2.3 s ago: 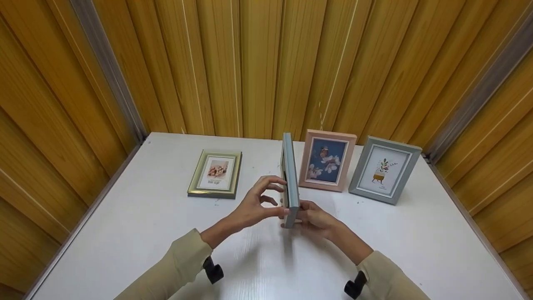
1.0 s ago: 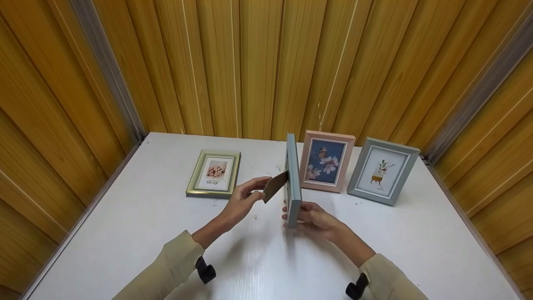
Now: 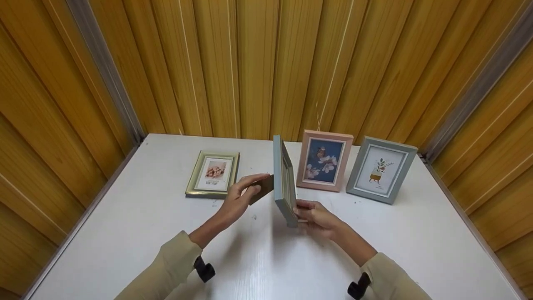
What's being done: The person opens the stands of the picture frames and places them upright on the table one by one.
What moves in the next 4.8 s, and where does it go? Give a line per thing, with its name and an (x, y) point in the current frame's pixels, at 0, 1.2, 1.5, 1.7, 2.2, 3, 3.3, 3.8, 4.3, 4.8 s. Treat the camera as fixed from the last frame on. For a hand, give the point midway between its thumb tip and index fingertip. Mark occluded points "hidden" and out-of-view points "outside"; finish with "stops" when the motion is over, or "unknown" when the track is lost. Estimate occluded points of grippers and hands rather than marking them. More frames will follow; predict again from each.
silver-gray picture frame with bouquet photo: (285, 181) (275, 173) (273, 169) (271, 165) (269, 159) stops
left hand: (268, 183) (258, 190) (255, 187) (254, 182) (252, 173) (254, 171) (254, 170) (243, 176) (205, 182) (196, 184)
right hand: (295, 209) (301, 192) (300, 187) (299, 182) (295, 177) (296, 179) (295, 179) (297, 187) (267, 197) (243, 195)

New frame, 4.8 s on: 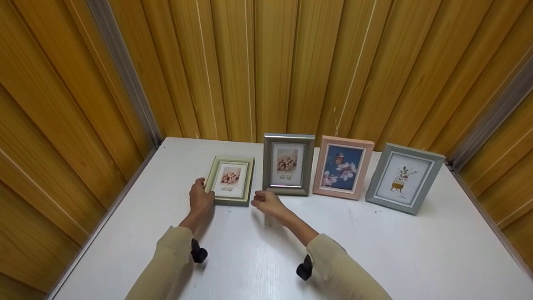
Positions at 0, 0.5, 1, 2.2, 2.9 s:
gold-green picture frame with bouquet photo: (230, 180) (230, 185) (233, 186) (227, 180) (260, 179)
left hand: (212, 189) (209, 191) (214, 197) (210, 191) (239, 187)
right hand: (258, 201) (251, 206) (262, 199) (262, 197) (289, 196)

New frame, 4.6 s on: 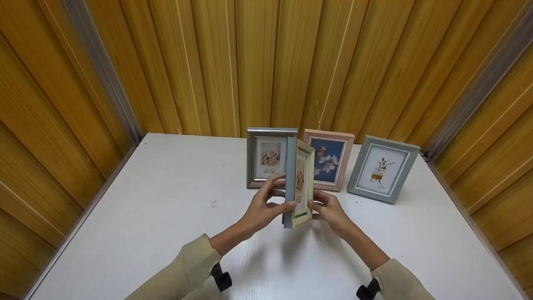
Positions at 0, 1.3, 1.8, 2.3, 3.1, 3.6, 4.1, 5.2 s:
gold-green picture frame with bouquet photo: (299, 182) (309, 172) (310, 172) (312, 173) (302, 177) (291, 182) (277, 178) (218, 174)
left hand: (296, 189) (301, 199) (286, 192) (284, 193) (289, 194) (278, 196) (258, 189) (201, 183)
right hand: (312, 199) (310, 193) (310, 192) (311, 195) (318, 190) (318, 191) (307, 189) (250, 186)

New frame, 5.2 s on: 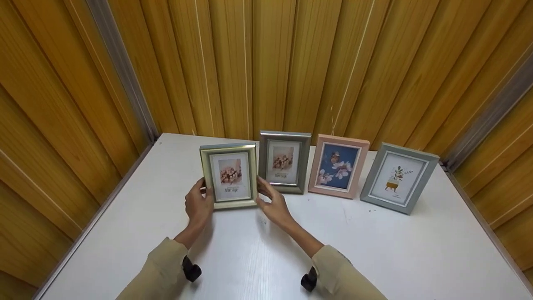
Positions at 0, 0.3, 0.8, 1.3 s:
gold-green picture frame with bouquet photo: (230, 177) (227, 170) (226, 164) (227, 163)
left hand: (212, 184) (210, 179) (209, 174) (209, 174)
right hand: (261, 190) (257, 184) stops

